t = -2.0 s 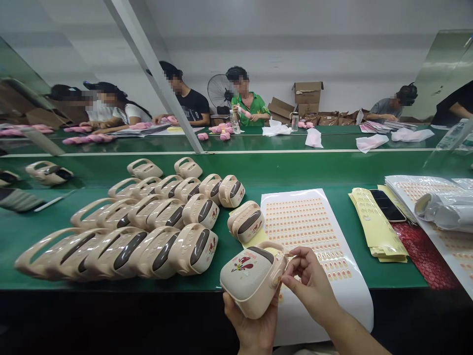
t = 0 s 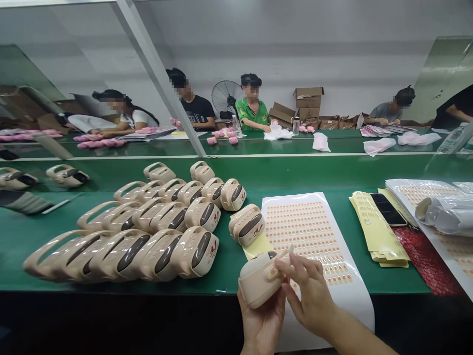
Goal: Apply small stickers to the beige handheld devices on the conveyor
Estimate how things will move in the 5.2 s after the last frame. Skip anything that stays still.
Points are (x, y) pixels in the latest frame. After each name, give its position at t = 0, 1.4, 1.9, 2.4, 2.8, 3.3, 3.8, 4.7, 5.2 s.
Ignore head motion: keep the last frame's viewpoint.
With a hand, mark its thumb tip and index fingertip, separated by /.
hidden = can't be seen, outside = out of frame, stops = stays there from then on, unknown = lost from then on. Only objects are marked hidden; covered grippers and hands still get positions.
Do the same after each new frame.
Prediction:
beige handheld device with handle: (262, 278) (287, 282) (286, 266) (321, 175) (328, 173) stops
beige handheld device with handle: (195, 251) (195, 251) (195, 251) (192, 248) (196, 274) (263, 279) (235, 297) (253, 296) (254, 295)
left hand: (247, 281)/(268, 257) (287, 316)/(280, 257) unknown
right hand: (291, 282)/(284, 260) (297, 288)/(300, 247) (295, 231)/(292, 237) (320, 163)/(322, 162) (285, 202)/(282, 189) (278, 253)/(269, 257) (284, 295)/(277, 304) (274, 280)/(279, 287) (274, 280)/(279, 287)

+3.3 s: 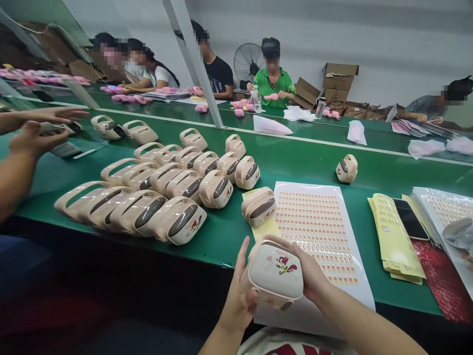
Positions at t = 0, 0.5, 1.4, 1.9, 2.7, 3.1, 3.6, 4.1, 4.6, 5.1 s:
beige handheld device with handle: (273, 270) (243, 279) (260, 282) (262, 283) (243, 281) (235, 280) (229, 277) (229, 279) (262, 285) (278, 293)
left hand: (248, 284)/(249, 238) (206, 280)/(224, 260) (234, 281)/(249, 261) (236, 282)/(250, 262) unknown
right hand: (288, 243)/(277, 245) (286, 283)/(277, 289) (284, 272)/(287, 280) (282, 272)/(286, 279) (280, 286)/(273, 285) (284, 288)/(276, 280) (284, 276)/(281, 258) (280, 280)/(279, 269) (299, 265)/(298, 271) (283, 278)/(287, 287)

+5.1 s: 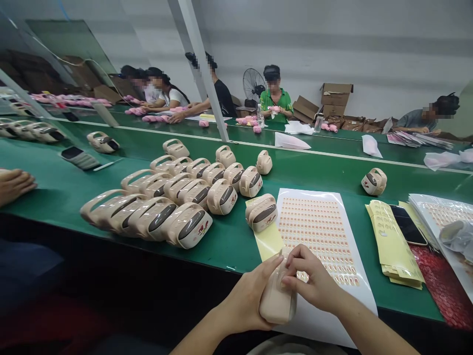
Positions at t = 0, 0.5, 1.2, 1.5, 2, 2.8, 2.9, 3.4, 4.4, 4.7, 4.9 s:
beige handheld device with handle: (279, 291) (278, 291) (286, 283) (292, 274) (297, 261) (327, 164) (329, 168) (341, 174) stops
beige handheld device with handle: (264, 163) (264, 163) (264, 163) (264, 163) (264, 163) (264, 163) (264, 163) (264, 163) (288, 207) (298, 224) (305, 237)
left hand: (276, 324)/(283, 257) (276, 323)/(284, 257) (287, 310)/(291, 254) (291, 302)/(295, 246) (290, 280)/(299, 234) (304, 241)/(312, 226) (304, 243)/(312, 229) (307, 240)/(313, 233) unknown
right hand: (283, 276)/(287, 286) (289, 279)/(282, 282) (291, 266)/(285, 241) (301, 251)/(291, 231) (299, 251)/(296, 222) (329, 162)/(331, 163) (329, 163)/(332, 163) (296, 156)/(305, 153) (379, 236)/(374, 236) (382, 238)/(377, 242) (384, 236)/(381, 240)

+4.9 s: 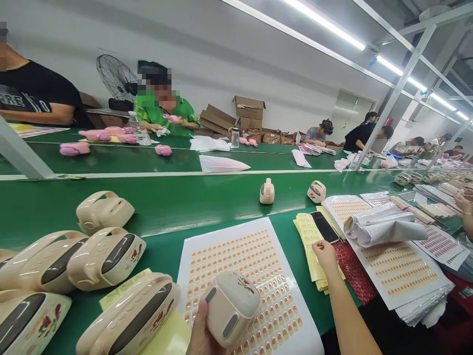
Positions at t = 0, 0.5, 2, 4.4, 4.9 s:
beige handheld device with handle: (231, 307) (236, 306) (250, 296) (169, 207) (169, 207)
left hand: (209, 295)/(223, 282) (217, 292)/(230, 283) (242, 284)/(236, 274) unknown
right hand: (313, 244)/(312, 250) (317, 245)/(317, 248) (263, 289)/(267, 296) (322, 273)/(315, 257) (334, 259)/(331, 250)

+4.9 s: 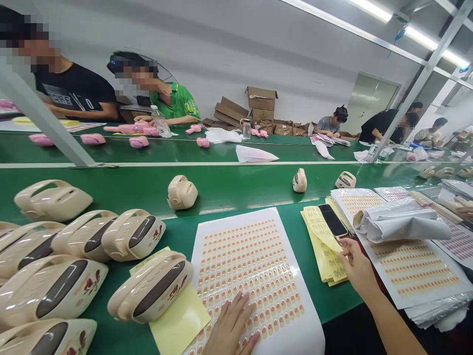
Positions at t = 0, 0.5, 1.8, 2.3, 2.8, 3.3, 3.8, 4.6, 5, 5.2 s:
beige handheld device with handle: (151, 286) (151, 286) (174, 319) outside outside (202, 297) (204, 303) (221, 304) (224, 315) (246, 289)
partly used yellow sticker sheet: (170, 310) (170, 310) (170, 310) (170, 310) (170, 310) (170, 310) (170, 310) (176, 299) (185, 287) (191, 287)
yellow sticker sheet: (325, 234) hidden (252, 269) (229, 293) (247, 264) (201, 257) (215, 252) (223, 262) (253, 252) (253, 252)
large white sheet of orange stickers: (251, 282) (251, 282) (251, 282) (251, 282) (251, 282) (246, 286) (245, 280) (242, 270) stops
left hand: (248, 335)/(255, 307) (193, 324)/(179, 306) (166, 333)/outside outside outside (196, 291)/(189, 307) (198, 305)/(190, 316) outside/(193, 296) outside/(197, 283) outside/(207, 275)

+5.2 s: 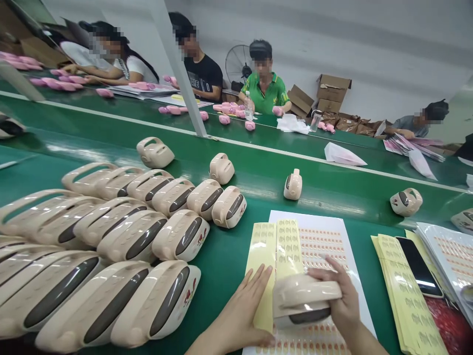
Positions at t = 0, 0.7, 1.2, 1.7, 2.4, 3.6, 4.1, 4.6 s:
beige handheld device with handle: (293, 185) (293, 185) (293, 185) (306, 189) (258, 230) (271, 233) (278, 241) (277, 240)
beige handheld device with handle: (305, 300) (333, 289) (306, 301) (310, 302) stops
partly used yellow sticker sheet: (260, 271) (299, 276) (291, 274) stops
left hand: (269, 350)/(274, 267) (312, 350)/(306, 275) (299, 328)/(292, 275) (256, 273)/(269, 252) (234, 232)/(246, 214) (257, 225)/(269, 218) (268, 229)/(265, 217) (267, 230)/(264, 218)
right hand: (324, 282)/(323, 257) (356, 293)/(354, 259) (321, 249)/(326, 217) (309, 188)/(315, 174) (302, 221)/(302, 223) (306, 223)/(311, 229) (281, 233)/(285, 234) (281, 232)/(284, 234)

